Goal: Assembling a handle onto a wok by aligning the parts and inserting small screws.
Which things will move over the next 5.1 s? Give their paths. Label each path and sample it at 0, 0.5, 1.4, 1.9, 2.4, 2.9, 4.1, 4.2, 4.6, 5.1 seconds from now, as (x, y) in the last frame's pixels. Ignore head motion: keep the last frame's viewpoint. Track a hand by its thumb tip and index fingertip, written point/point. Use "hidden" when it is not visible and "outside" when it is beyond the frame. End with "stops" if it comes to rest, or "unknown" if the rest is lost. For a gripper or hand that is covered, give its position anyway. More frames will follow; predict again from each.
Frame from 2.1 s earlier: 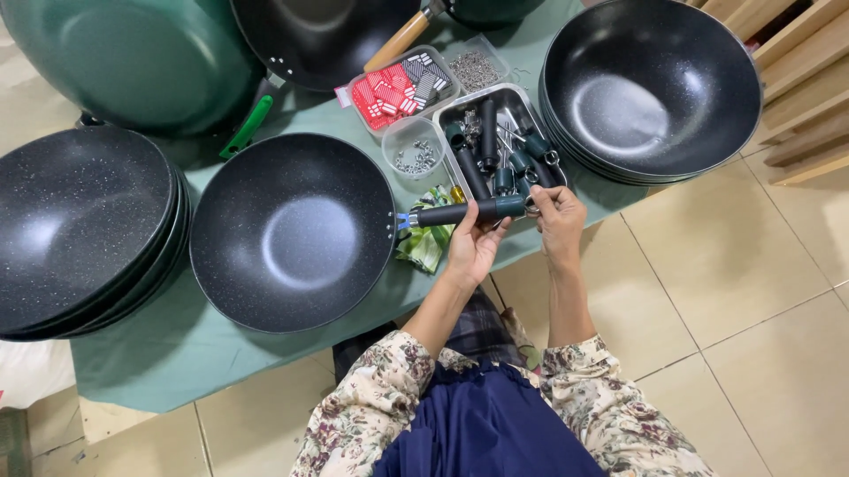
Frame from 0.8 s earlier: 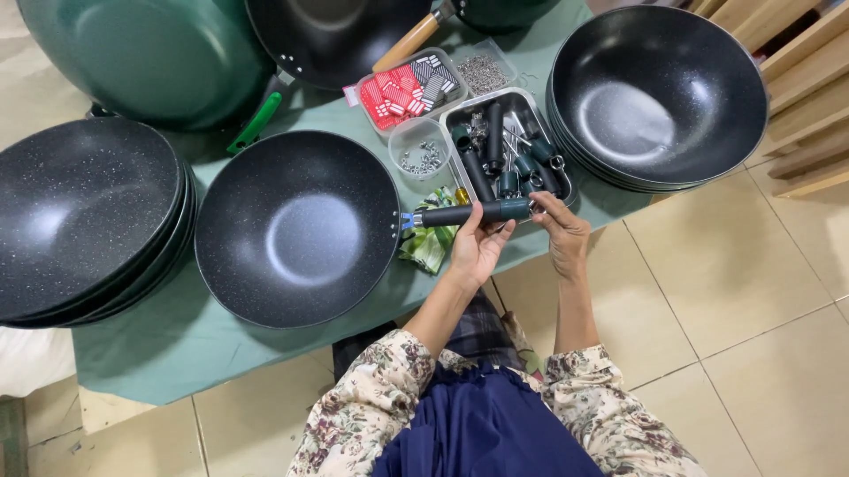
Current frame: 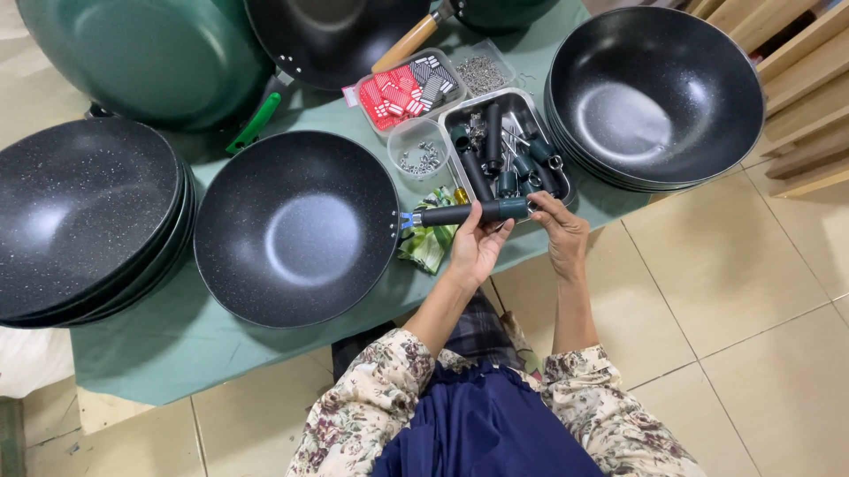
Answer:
black speckled wok with black and green handle: (299, 229) (298, 229) (301, 227) (297, 232) (297, 225) (279, 235) stops
left hand: (474, 200)/(490, 208) (474, 200)/(490, 208) (467, 202)/(485, 211) (444, 235)/(459, 226) (448, 218)/(452, 206) (422, 126)/(424, 118) (428, 102)/(418, 87) (424, 88)/(420, 81) (421, 74)/(418, 74) (424, 58)/(423, 67)
right hand: (532, 210)/(532, 194) (531, 209)/(533, 195) (533, 207)/(533, 193) (522, 200)/(520, 192) (445, 202)/(441, 197) (448, 101)/(449, 100) (431, 85)/(435, 80) (430, 67)/(436, 68) (499, 78)/(499, 77) (510, 68)/(501, 67)

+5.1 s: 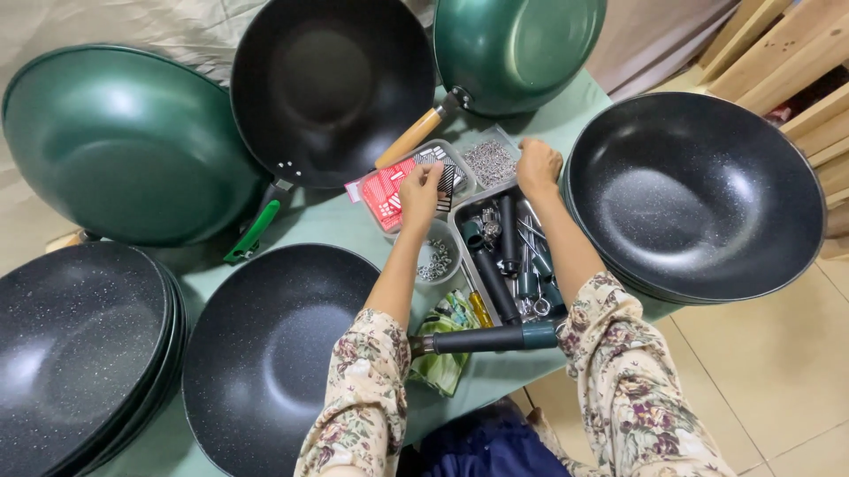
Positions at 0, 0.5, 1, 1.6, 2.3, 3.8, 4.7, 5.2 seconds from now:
black and white striped tag: (444, 187) (448, 207) (447, 239) (452, 236) (450, 236) (457, 461) (453, 467) outside
small metal ball chain: hidden (486, 160) (494, 154) hidden hidden (467, 410) (460, 443) (441, 453)
left hand: (442, 164)/(441, 170) (440, 182)/(443, 190) (433, 214)/(442, 222) (439, 213)/(445, 223) (436, 215)/(441, 224) (447, 443)/(466, 432) (447, 455)/(456, 445) (446, 466)/(451, 459)
right hand: (529, 153)/(519, 151) (495, 163)/(484, 148) (502, 151)/(493, 137) (517, 137)/(502, 134) (494, 175)/(494, 177) (473, 399)/(465, 391) (469, 440)/(462, 431) (451, 465)/(433, 456)

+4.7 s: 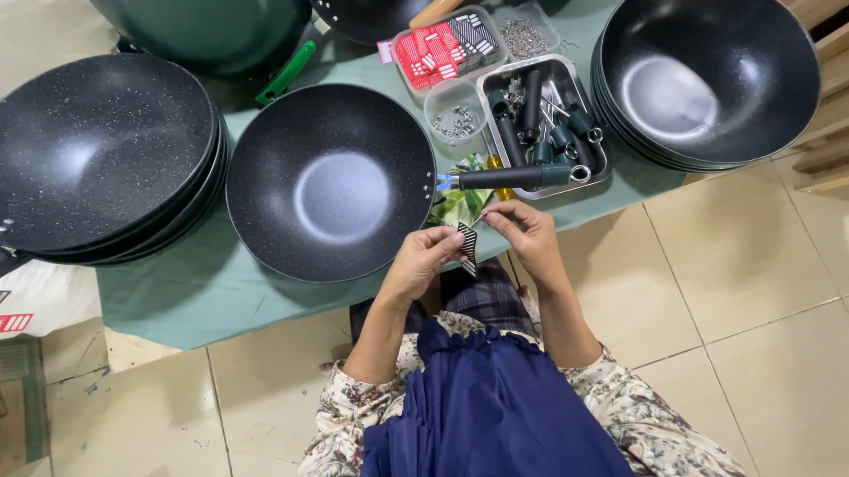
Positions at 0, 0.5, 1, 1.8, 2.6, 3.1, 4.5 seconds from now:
black and white striped tag: (467, 248) (462, 256) (459, 251) (459, 247) (454, 260) (458, 274) (475, 254)
small metal ball chain: (479, 219) (459, 233) (460, 230) (460, 229) (462, 238) (458, 245) (476, 243)
left hand: (464, 235)/(470, 234) (462, 245)/(464, 246) (457, 240)/(461, 239) (459, 238)/(458, 238) (443, 230)/(454, 239) (454, 244)/(466, 241) (472, 251)/(468, 239)
right hand: (487, 214)/(481, 210) (465, 245)/(452, 234) (471, 238)/(466, 229) (466, 245)/(462, 236) (470, 236)/(471, 231) (463, 251)/(465, 242) (479, 251)/(480, 242)

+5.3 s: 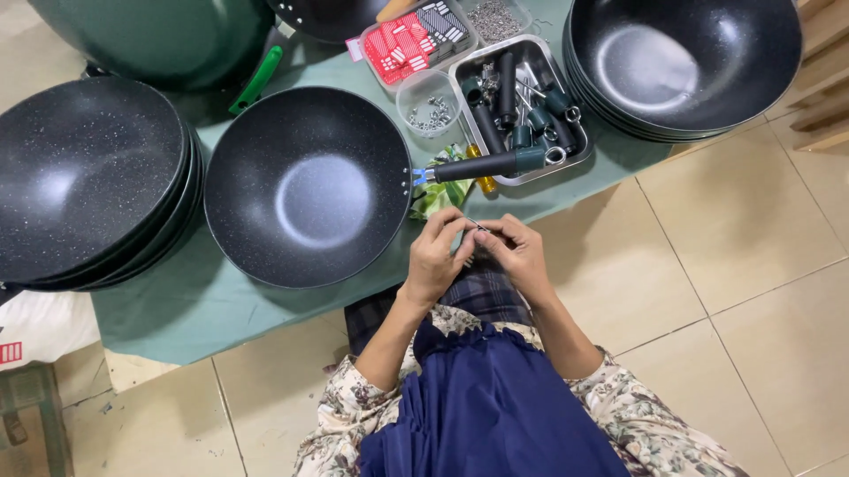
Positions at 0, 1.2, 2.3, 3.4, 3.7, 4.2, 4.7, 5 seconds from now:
black and white striped tag: (474, 242) (537, 199) (527, 192) (538, 193) (539, 190) (529, 182) (543, 193) (549, 181)
small metal ball chain: (478, 227) (539, 182) (540, 174) (552, 169) (553, 167) (554, 163) stops
left hand: (474, 227)/(471, 224) (531, 181)/(524, 181) (532, 186)/(529, 186) (557, 185)/(551, 184) (557, 185)/(553, 181) (543, 172)/(541, 172) (544, 161)/(544, 158) (549, 156)/(556, 136)
right hand: (478, 234)/(474, 225) (568, 183)/(563, 187) (549, 171)/(585, 141) (552, 167)/(559, 154) (555, 164)/(557, 157) (561, 156)/(560, 153) (557, 159)/(563, 153) (562, 158)/(579, 143)

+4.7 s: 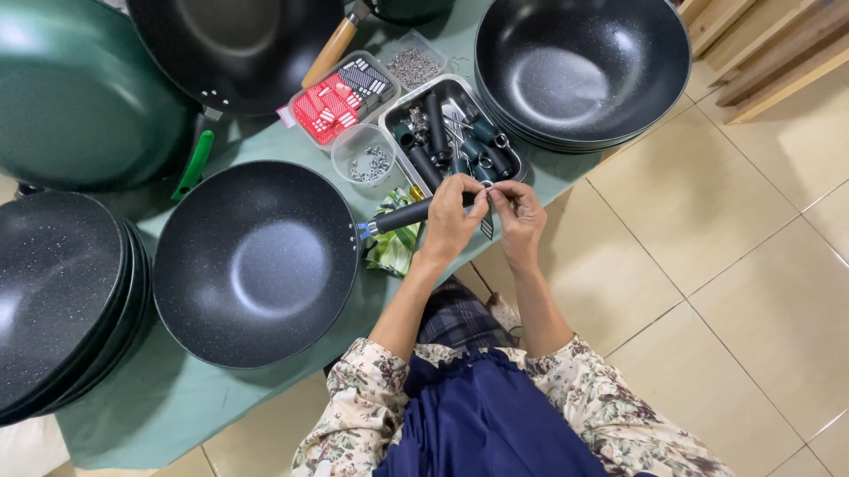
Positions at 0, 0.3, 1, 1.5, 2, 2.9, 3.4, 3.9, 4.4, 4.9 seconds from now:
left hand: (481, 193)/(480, 192) (485, 188)/(486, 169) (482, 191)/(490, 156) (489, 199)/(489, 191) (492, 198)/(491, 193) (487, 194)/(484, 194) stops
right hand: (493, 190)/(496, 184) (497, 188)/(509, 172) (488, 193)/(511, 162) (495, 192)/(519, 163) (496, 192)/(515, 175) (493, 192)/(495, 186) stops

